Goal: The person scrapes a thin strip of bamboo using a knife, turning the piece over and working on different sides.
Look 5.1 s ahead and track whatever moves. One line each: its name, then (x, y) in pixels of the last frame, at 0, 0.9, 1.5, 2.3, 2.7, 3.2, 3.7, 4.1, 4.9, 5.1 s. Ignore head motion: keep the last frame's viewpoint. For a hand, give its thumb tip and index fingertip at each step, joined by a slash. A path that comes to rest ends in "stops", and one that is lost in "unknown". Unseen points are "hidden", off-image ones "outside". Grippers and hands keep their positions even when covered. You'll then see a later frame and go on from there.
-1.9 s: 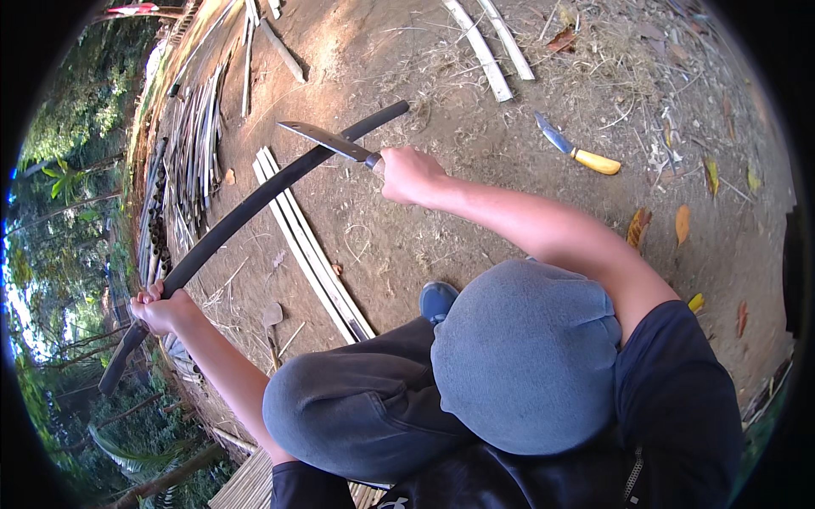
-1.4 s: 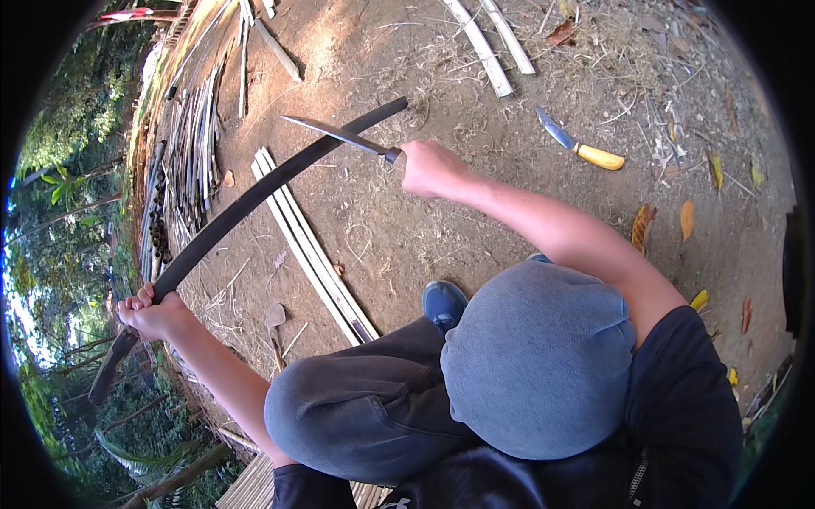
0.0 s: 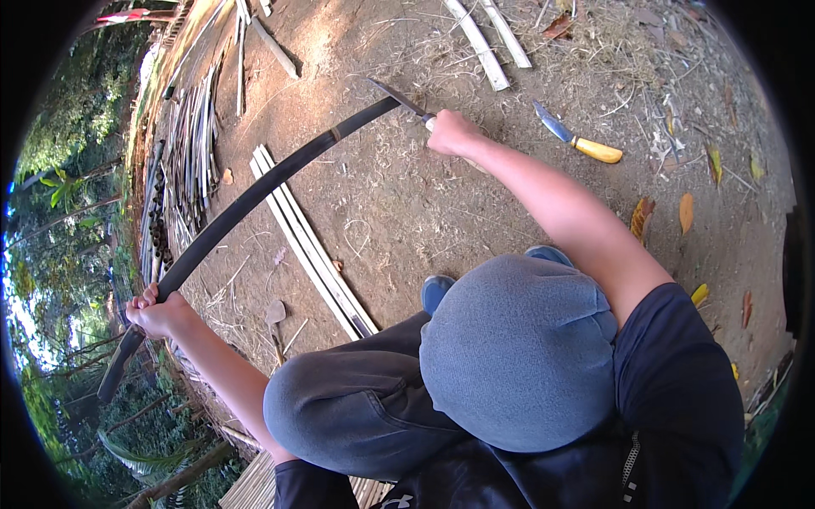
bamboo strip, dark on one side and pale on the other: (229, 218) (205, 218) (225, 225) (174, 281) (104, 280) (71, 242) (139, 134) (149, 181) (406, 260) (423, 272)
large wooden-handled knife with holes in the blade: (424, 116) (412, 135) (411, 129) (406, 135) outside (396, 39) (415, 58) (419, 37) (490, 136) (485, 197)
left hand: (125, 304)/(139, 310) (116, 327)/(123, 297) (132, 331)/(147, 307) (128, 335)/(145, 302) (58, 295)/(70, 264) (28, 233)/(31, 214) (238, 159)/(239, 147) (217, 183)/(209, 176) (410, 287)/(407, 283) (425, 300)/(420, 293)
right hand: (432, 145)/(435, 140) (427, 164)/(430, 162) (423, 165)/(425, 159) (430, 168)/(437, 161) (402, 38)/(410, 31) (390, 70)/(392, 67) (406, 85)/(408, 83) (421, 63)/(424, 60) (529, 173)/(528, 157) (528, 215)/(521, 199)

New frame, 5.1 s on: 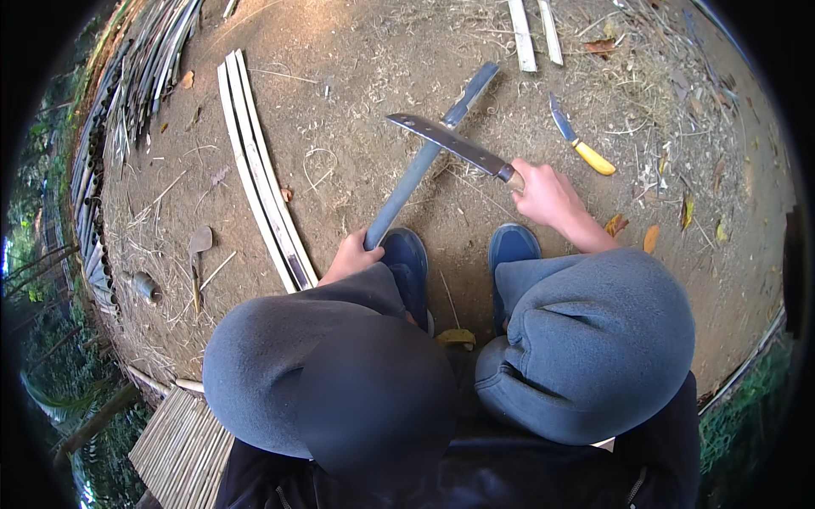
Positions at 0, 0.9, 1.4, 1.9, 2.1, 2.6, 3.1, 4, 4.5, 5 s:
bamboo strip, dark on one side and pale on the other: (386, 219) (394, 236) (388, 245) (394, 238) stops
large wooden-handled knife with holes in the blade: (484, 160) (467, 171) (458, 171) (476, 167) (483, 156) (470, 165) (473, 174) (474, 180) (465, 181) (472, 159)
left hand: (382, 249)/(376, 240) (392, 264)/(386, 250) stops
right hand: (521, 192)/(519, 175) (502, 196)/(499, 180) (498, 192)/(494, 180) (520, 180)/(514, 169) (519, 181)/(514, 169) (510, 178)/(506, 166) (515, 181)/(509, 171) (518, 183)/(513, 171) (503, 193)/(499, 179) (510, 185)/(506, 168)

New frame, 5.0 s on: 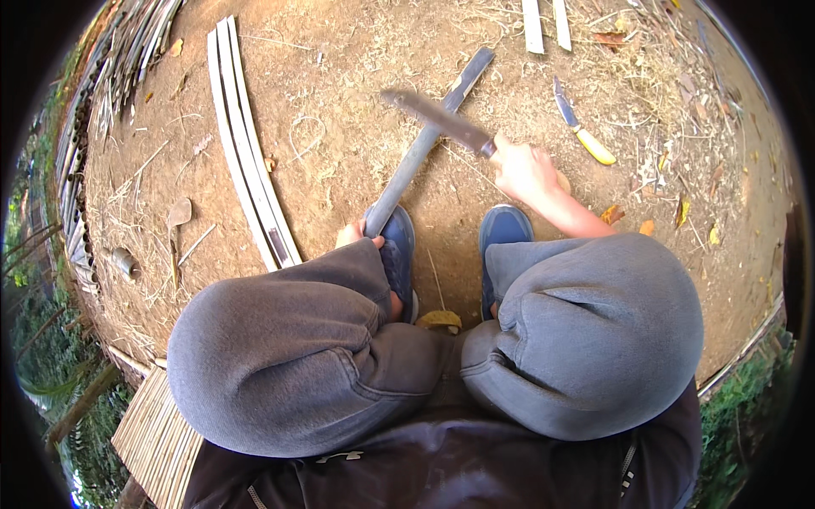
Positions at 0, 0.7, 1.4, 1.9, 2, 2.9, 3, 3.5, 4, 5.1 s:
bamboo strip, dark on one side and pale on the other: (381, 213) (382, 211) (378, 209) (377, 212) (374, 213) (259, 130) (263, 128) (308, 79) (379, 68) (432, 64)
large wooden-handled knife with holes in the blade: (469, 135) (479, 116) (456, 154) (493, 104) (496, 103) (543, 129) (534, 127) (483, 132) (482, 143) (482, 143)
left hand: (381, 238)/(373, 223) (383, 235)/(376, 221) (381, 236)/(375, 216) (379, 236)/(375, 216) (374, 234)/(370, 216) (260, 163)/(274, 166) (257, 156)/(273, 164) (315, 121)/(294, 101) (384, 96)/(376, 80) (404, 107)/(395, 76)
right hand: (507, 164)/(504, 147) (504, 159)/(501, 144) (497, 175)/(495, 165) (514, 142)/(517, 130) (520, 139)/(525, 127) (544, 162)/(550, 151) (538, 161)/(546, 149) (482, 178)/(497, 158) (457, 85)/(460, 74) (509, 29)/(491, 14)

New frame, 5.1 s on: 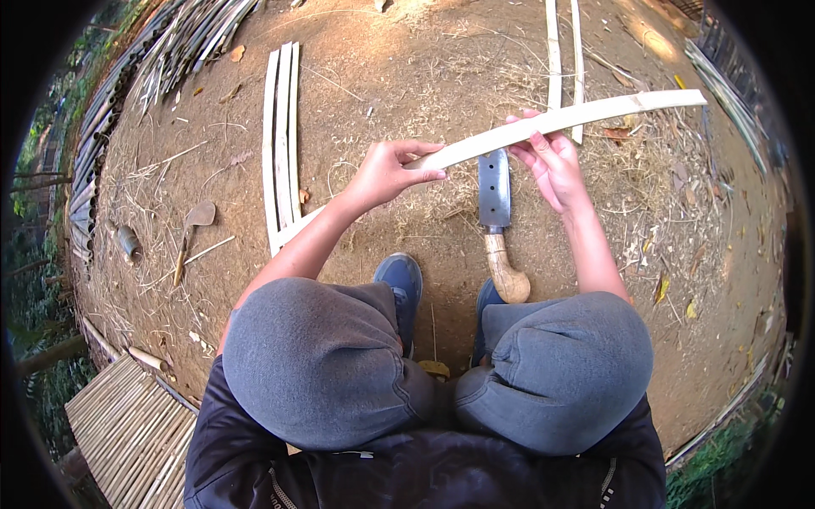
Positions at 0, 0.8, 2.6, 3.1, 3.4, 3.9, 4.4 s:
bamboo strip, dark on one side and pale on the other: (471, 148) (491, 131) (505, 135) (437, 142) (439, 141) (442, 141) (432, 143)
left hand: (443, 179)/(439, 150) (392, 175)/(389, 152) (246, 57)/(264, 52) (269, 51)/(287, 40) (277, 55)/(296, 43) (289, 65)/(306, 50) (295, 73)/(311, 54)
right hand: (536, 129)/(524, 113) (591, 120)/(578, 104) (636, 159)/(628, 141) (624, 160)/(615, 144) stops

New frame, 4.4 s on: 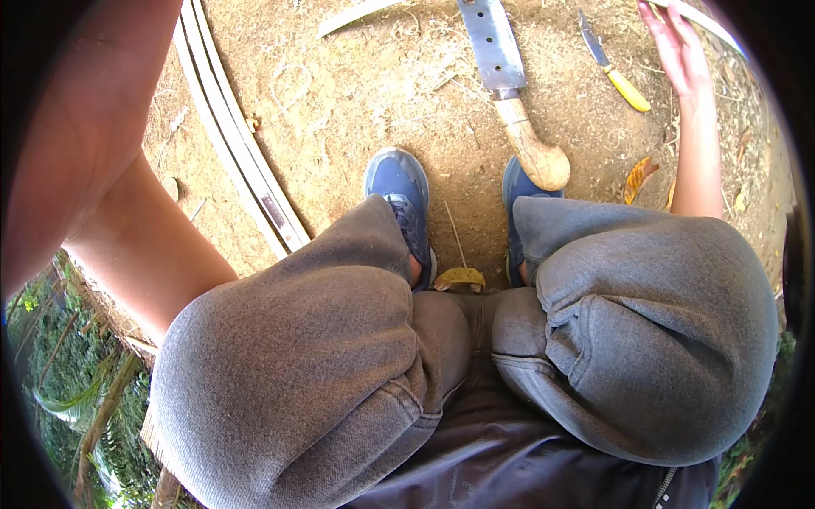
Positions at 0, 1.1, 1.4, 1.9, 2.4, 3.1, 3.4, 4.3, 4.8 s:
bamboo strip, dark on one side and pale on the other: (385, 3) outside outside outside outside outside outside outside outside

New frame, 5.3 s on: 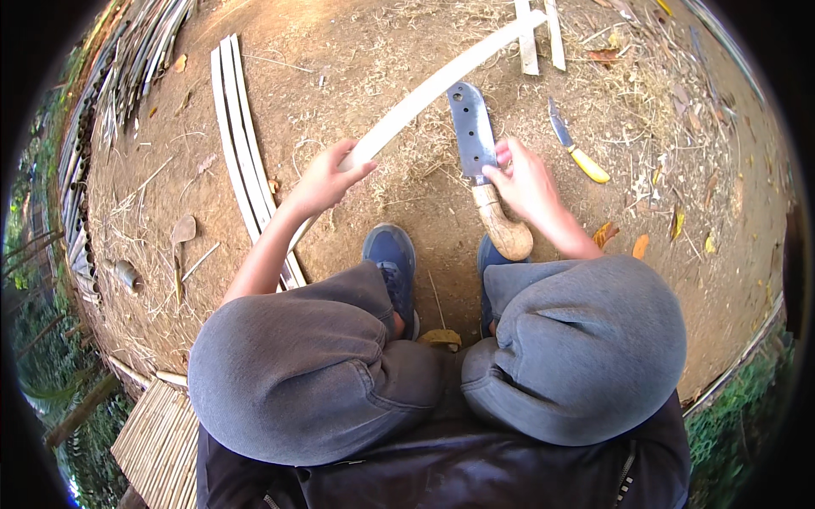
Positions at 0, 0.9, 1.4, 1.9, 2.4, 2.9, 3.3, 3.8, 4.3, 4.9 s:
bamboo strip, dark on one side and pale on the other: (395, 122) (376, 137) (375, 136) (370, 138) (373, 133) (372, 129) (369, 135) (373, 124) (377, 138) (378, 155)
large wooden-handled knife with holes in the blade: (479, 168) (479, 168) (479, 168) (479, 168) (479, 168) (479, 168) (479, 168) (479, 168) (480, 168) (534, 137)
left hand: (375, 164)/(365, 155) (370, 180)/(358, 174) (371, 179)/(358, 173) (368, 178)/(357, 174) (368, 176)/(357, 173) (369, 173)/(359, 172) (367, 172)/(358, 171) (367, 174)/(356, 169) (377, 186)/(364, 175) (378, 193)/(373, 184)
right hand: (485, 169)/(497, 150) (480, 211)/(503, 188) (478, 211)/(501, 190) unknown

